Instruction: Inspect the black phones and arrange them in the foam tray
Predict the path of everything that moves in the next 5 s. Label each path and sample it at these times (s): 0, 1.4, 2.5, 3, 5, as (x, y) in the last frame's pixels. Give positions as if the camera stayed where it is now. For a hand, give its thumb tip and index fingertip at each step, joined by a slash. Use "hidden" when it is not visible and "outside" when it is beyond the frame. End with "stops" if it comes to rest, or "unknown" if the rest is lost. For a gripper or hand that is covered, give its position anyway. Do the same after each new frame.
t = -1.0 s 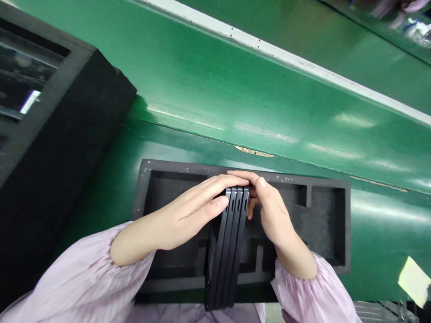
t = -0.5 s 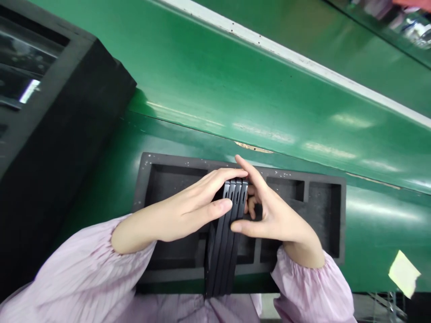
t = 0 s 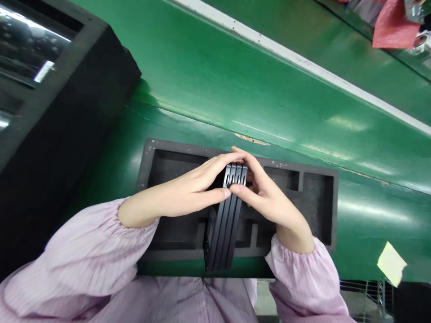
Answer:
stack of four black phones: (225, 217) (224, 218) (249, 293) (278, 232) (244, 290)
left hand: (229, 188)/(243, 155) (237, 173)/(249, 161) outside/(254, 255) (241, 295)/(262, 186) unknown
right hand: (225, 184)/(227, 148) (210, 280)/(246, 209) (221, 280)/(242, 256) (230, 236)/(264, 212) outside/(288, 225)

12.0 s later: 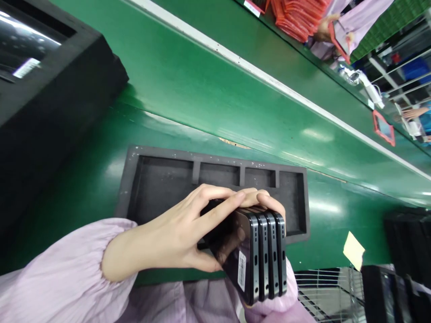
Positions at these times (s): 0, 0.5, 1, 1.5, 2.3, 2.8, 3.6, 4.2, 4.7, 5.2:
stack of four black phones: (255, 253) (257, 252) (258, 253) (257, 253) (255, 253) (252, 255) (248, 260) (249, 259) (248, 272) (245, 270)
left hand: (218, 234)/(248, 188) (213, 231)/(243, 182) (214, 231)/(244, 184) (216, 232)/(244, 188) (213, 232)/(242, 187) (209, 233)/(242, 189) (216, 232)/(239, 195) (224, 238)/(245, 192) (219, 234)/(250, 201) (221, 233)/(253, 201)

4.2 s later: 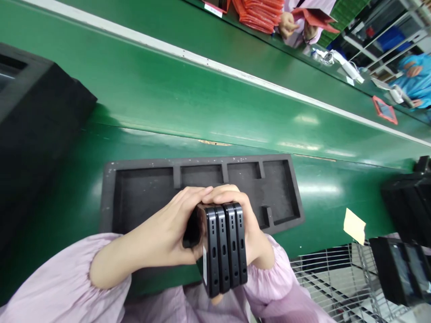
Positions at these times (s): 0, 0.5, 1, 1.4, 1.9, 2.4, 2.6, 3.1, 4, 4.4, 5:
stack of four black phones: (222, 249) (222, 261) (222, 259) (222, 259) (220, 251) (220, 210) (182, 237) (185, 226) (194, 216) (196, 210) (196, 207)
left hand: (207, 234)/(215, 186) (203, 231)/(221, 194) (204, 230)/(222, 193) (201, 229)/(219, 192) (203, 234)/(218, 187) (186, 271)/(181, 161) (140, 212)/(188, 163) (175, 187)/(195, 165) (190, 193)/(191, 154) (190, 189)/(191, 156) (191, 189)/(188, 155)
right hand: (210, 309)/(214, 204) outside/(214, 216) outside/(215, 219) (201, 314)/(210, 221) (195, 308)/(209, 205) (179, 285)/(229, 152) (146, 266)/(209, 152) (160, 213)/(202, 158) (176, 205)/(195, 159) (178, 196)/(191, 159) (188, 187)/(197, 161)

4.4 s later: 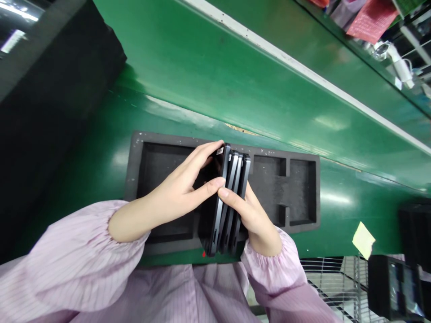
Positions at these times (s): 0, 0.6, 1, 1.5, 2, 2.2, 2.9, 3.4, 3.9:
stack of four black phones: (226, 200) (223, 196) (221, 198) (229, 200) (223, 199) (221, 201) (201, 201) (241, 186) (244, 189)
left hand: (222, 177)/(225, 141) (223, 178)/(220, 140) (218, 180)/(226, 143) (225, 175)/(230, 147) (216, 165)/(225, 147) (214, 161)/(221, 148) (136, 142)/(209, 148) (223, 209)/(216, 131) (216, 188)/(214, 127)
right hand: (217, 184)/(222, 145) (221, 175)/(228, 148) (214, 195)/(227, 151) (261, 204)/(240, 183) (237, 200)/(204, 193) (221, 209)/(204, 216) (219, 190)/(210, 176) (237, 166)/(232, 160) (236, 164)/(235, 155)

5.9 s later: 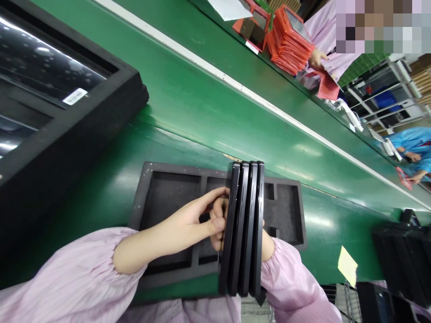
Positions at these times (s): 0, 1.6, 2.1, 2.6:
stack of four black phones: (243, 229) (241, 220) stops
left hand: (227, 218)/(234, 190) (234, 199)/(233, 186) (229, 195)/(233, 182) (228, 200)/(224, 181)

